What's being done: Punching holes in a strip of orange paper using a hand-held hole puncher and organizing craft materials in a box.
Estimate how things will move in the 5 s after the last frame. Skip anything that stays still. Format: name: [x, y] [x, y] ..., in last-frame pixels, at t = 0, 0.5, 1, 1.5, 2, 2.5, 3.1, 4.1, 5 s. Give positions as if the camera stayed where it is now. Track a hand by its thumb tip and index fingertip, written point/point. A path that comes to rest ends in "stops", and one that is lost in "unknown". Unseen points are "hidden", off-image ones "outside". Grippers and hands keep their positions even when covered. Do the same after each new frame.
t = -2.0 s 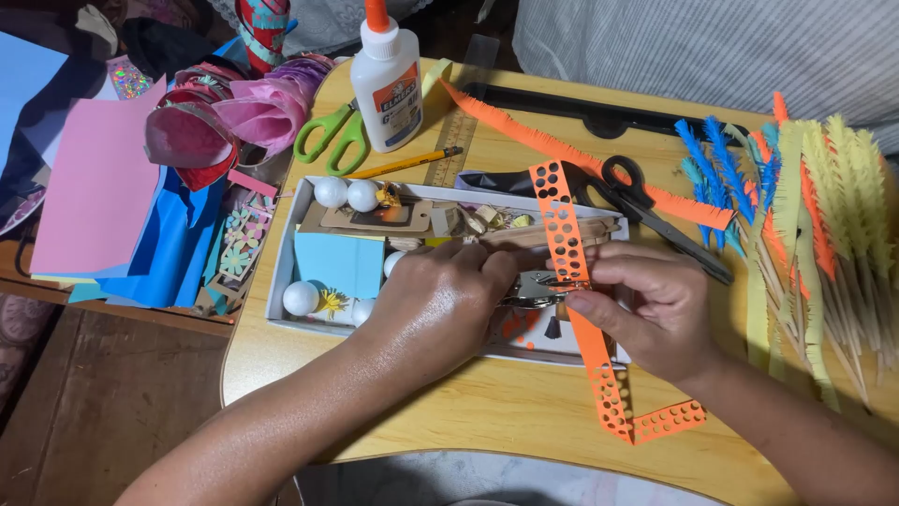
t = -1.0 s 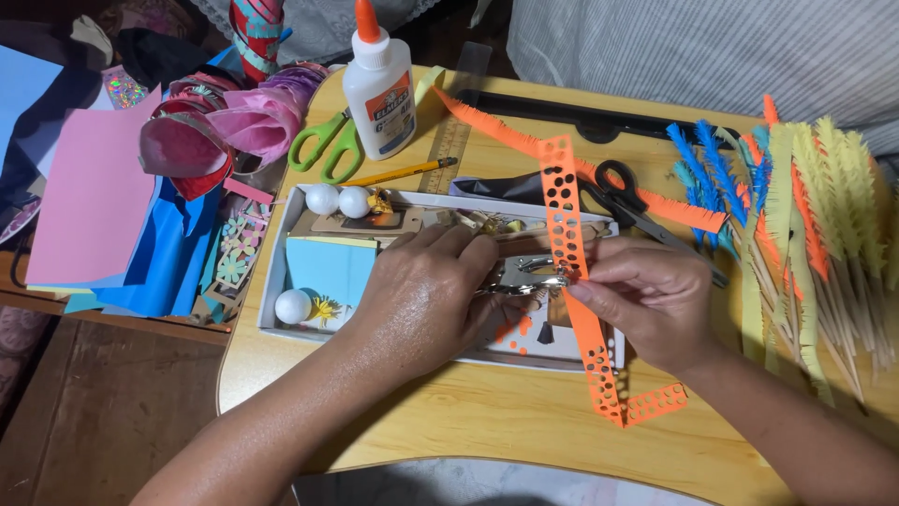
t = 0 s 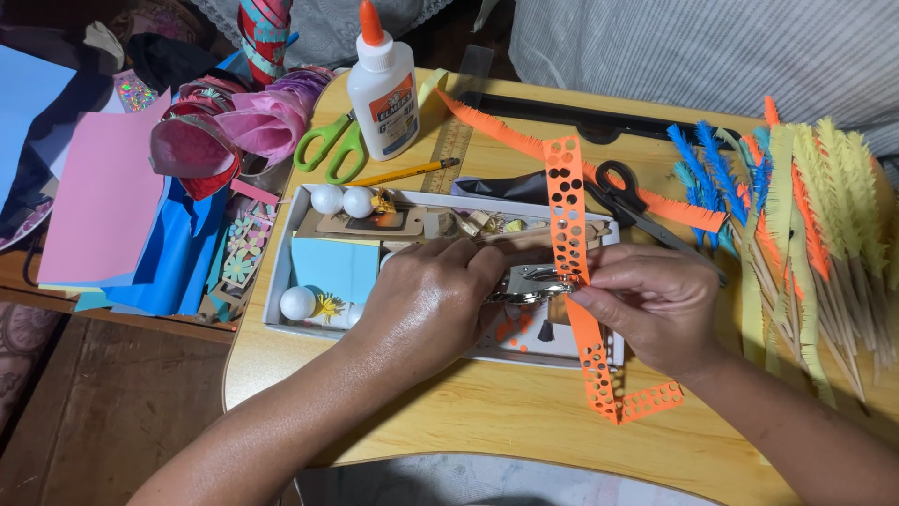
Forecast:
right hand: [569, 292]/[579, 299] [560, 299]/[568, 311] [557, 287]/[570, 305] [572, 274]/[582, 287] [567, 287]/[578, 296] [570, 305]/[583, 305] [557, 303]/[566, 304] [585, 287]/[592, 281] [582, 293]/[590, 287]

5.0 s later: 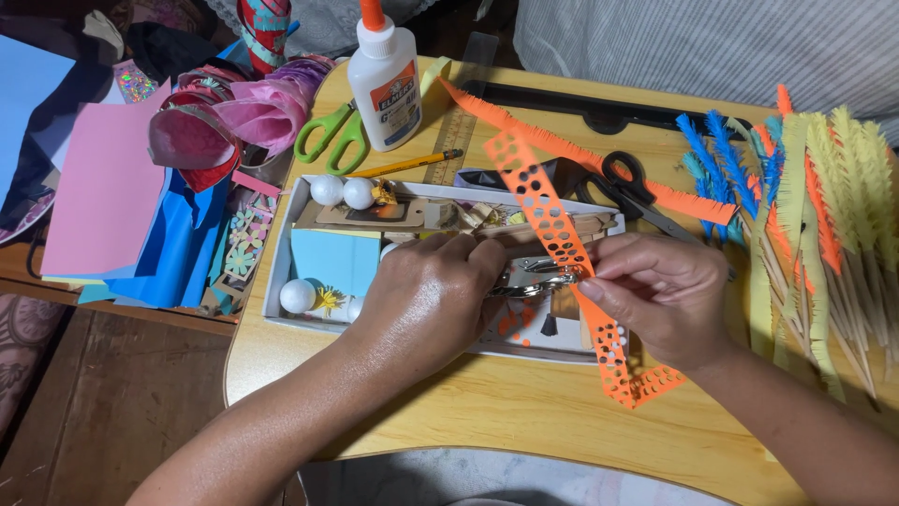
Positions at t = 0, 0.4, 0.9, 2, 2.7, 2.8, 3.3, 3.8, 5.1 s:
left hand: [499, 288]/[483, 270] [504, 295]/[490, 276] [499, 294]/[483, 272] [507, 301]/[494, 277] [510, 303]/[497, 281] [509, 305]/[500, 286] [506, 284]/[492, 258] [502, 287]/[492, 265] [499, 288]/[486, 278]
right hand: [587, 285]/[596, 280] [559, 298]/[566, 301] [576, 279]/[586, 276] [579, 287]/[581, 293] [559, 283]/[584, 291] [559, 283]/[583, 306] [575, 280]/[582, 278] [586, 285]/[594, 274] [568, 282]/[575, 291]

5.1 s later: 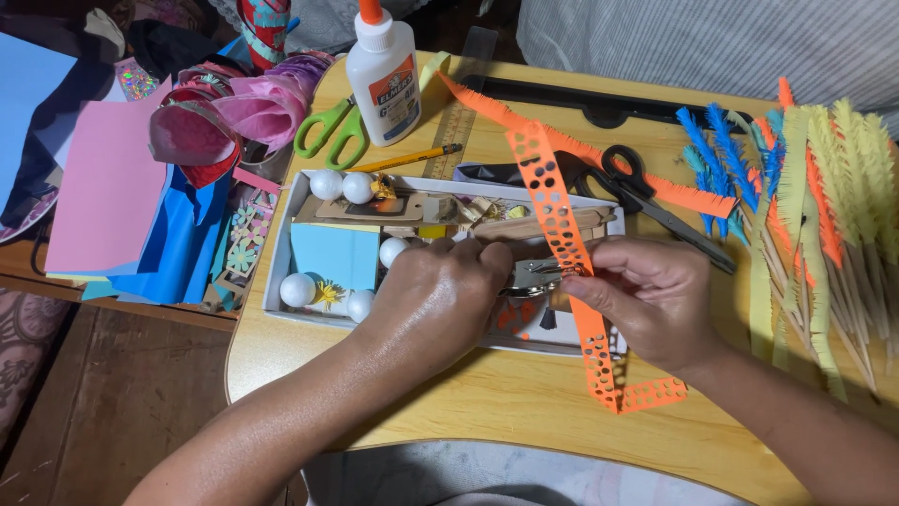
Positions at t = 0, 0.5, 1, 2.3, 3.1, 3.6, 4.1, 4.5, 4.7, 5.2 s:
metal hand-held hole puncher: [527, 278] [518, 256] [525, 263] [529, 283] [525, 262] [526, 268] [524, 272] [523, 271] [526, 277] [517, 261]
orange paper strip with punched holes: [580, 285] [576, 272] [582, 270] [578, 287] [572, 276] [584, 270] [583, 274] [579, 277] [581, 278] [571, 268]
left hand: [498, 282]/[485, 272] [501, 271]/[481, 249] [505, 279]/[489, 259] [519, 284]/[489, 278] [520, 284]/[503, 248] [506, 271]/[490, 257] [504, 277]/[484, 265] [500, 279]/[480, 267] [500, 291]/[488, 273] [499, 286]/[484, 265]
right hand: [566, 275]/[573, 284] [584, 268]/[594, 267] [582, 268]/[591, 262] [573, 297]/[607, 229] [569, 277]/[581, 274] [584, 274]/[591, 267] [583, 282]/[592, 271] [570, 291]/[590, 259] [567, 287]/[570, 276] [565, 278]/[578, 281]

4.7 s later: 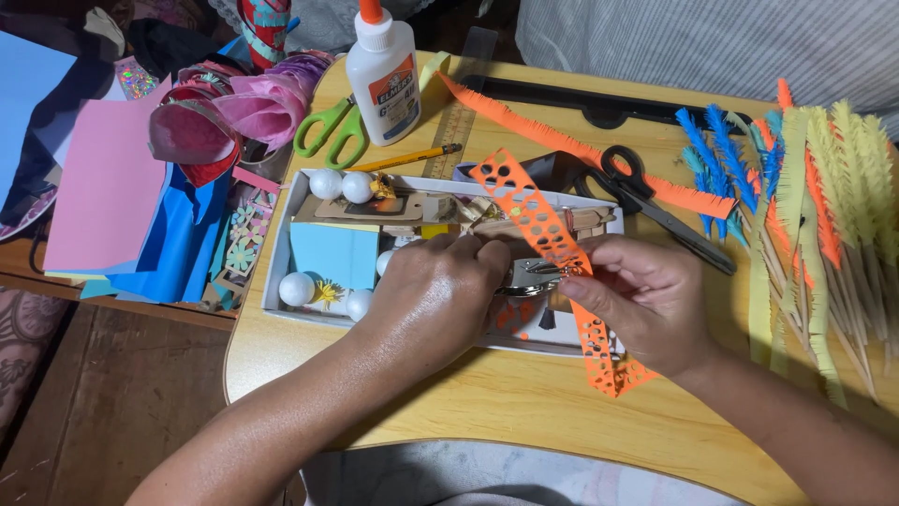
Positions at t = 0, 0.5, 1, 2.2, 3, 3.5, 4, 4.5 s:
left hand: [499, 291]/[487, 273] [498, 286]/[483, 265] [521, 295]/[502, 263] [504, 307]/[488, 286] [500, 280]/[489, 260] [498, 289]/[485, 267] [495, 291]/[486, 271] [512, 295]/[495, 280]
right hand: [566, 287]/[569, 276] [564, 278]/[577, 281] [568, 285]/[582, 296] [562, 296]/[571, 283] [573, 274]/[585, 270] [584, 278]/[599, 270] [575, 282]/[592, 275] [558, 286]/[569, 293]

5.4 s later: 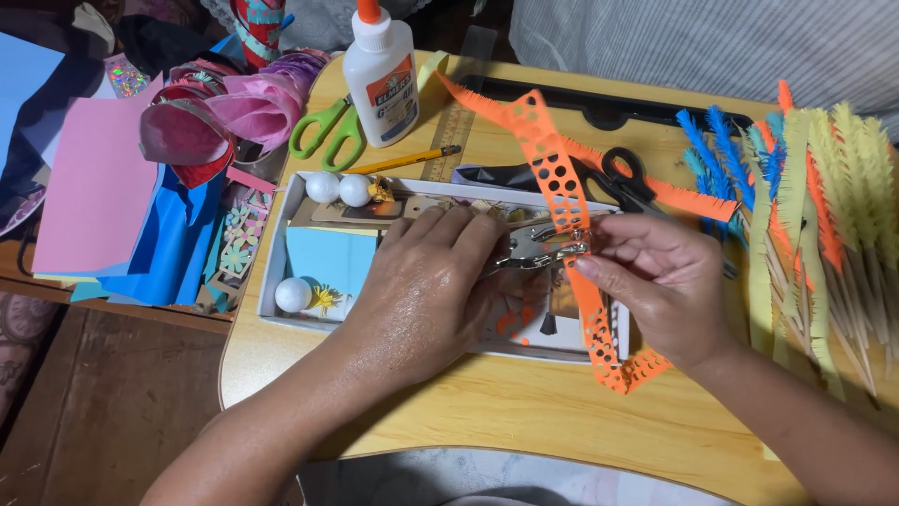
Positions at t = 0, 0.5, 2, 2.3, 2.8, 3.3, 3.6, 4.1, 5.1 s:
metal hand-held hole puncher: [525, 247] [530, 262] [531, 278] [529, 278] [525, 275] [526, 277] [521, 264] [526, 267] [526, 272]
orange paper strip with punched holes: [579, 259] [602, 244] [578, 271] [574, 272] [575, 277] [574, 275] [579, 267] [588, 258] [590, 268]
left hand: [505, 276]/[495, 242] [503, 289]/[504, 247] [487, 274]/[485, 275] [479, 273]/[483, 273] [474, 271]/[477, 273] [480, 278]/[485, 270] [500, 258]/[493, 243] [499, 270]/[486, 260] [486, 274]/[482, 267]
right hand: [583, 269]/[596, 227] [603, 260]/[610, 228] [580, 274]/[587, 250] [576, 275]/[579, 252] [564, 300]/[584, 232] [566, 290]/[601, 227] [564, 291]/[594, 226] [587, 277]/[597, 244] [570, 289]/[589, 216]

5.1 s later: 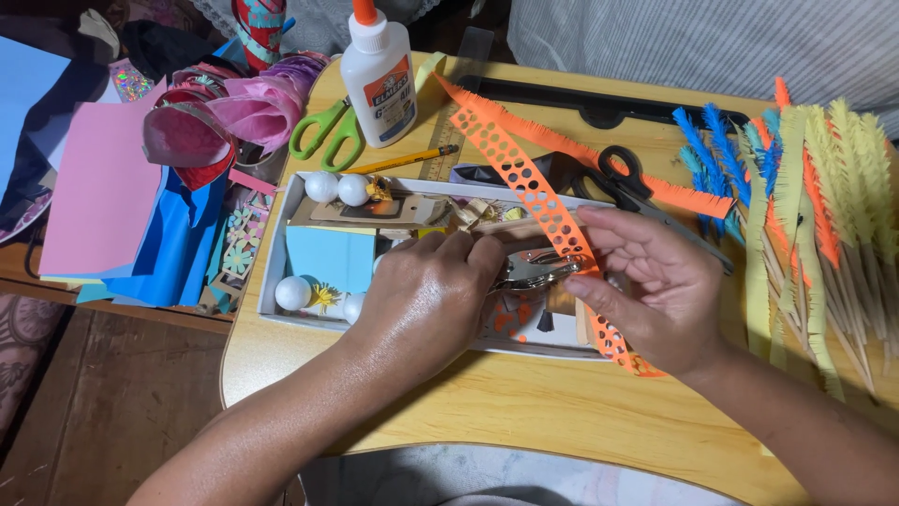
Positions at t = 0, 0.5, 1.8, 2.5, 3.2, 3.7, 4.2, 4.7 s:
orange paper strip with punched holes: [584, 264] [587, 264] [570, 273] [568, 276] [580, 253] [578, 261] stops
left hand: [483, 272]/[479, 265] [480, 279]/[483, 265] [482, 271]/[484, 264] [491, 281]/[493, 263] [495, 269]/[477, 260] [508, 274]/[486, 259] [514, 281]/[484, 265] [482, 276]/[482, 266]
right hand: [565, 286]/[583, 213] [571, 281]/[601, 236] [571, 281]/[568, 241] [563, 291]/[571, 253] [576, 272]/[582, 221] [573, 276]/[578, 227] [569, 278]/[575, 228] [567, 280]/[573, 230]

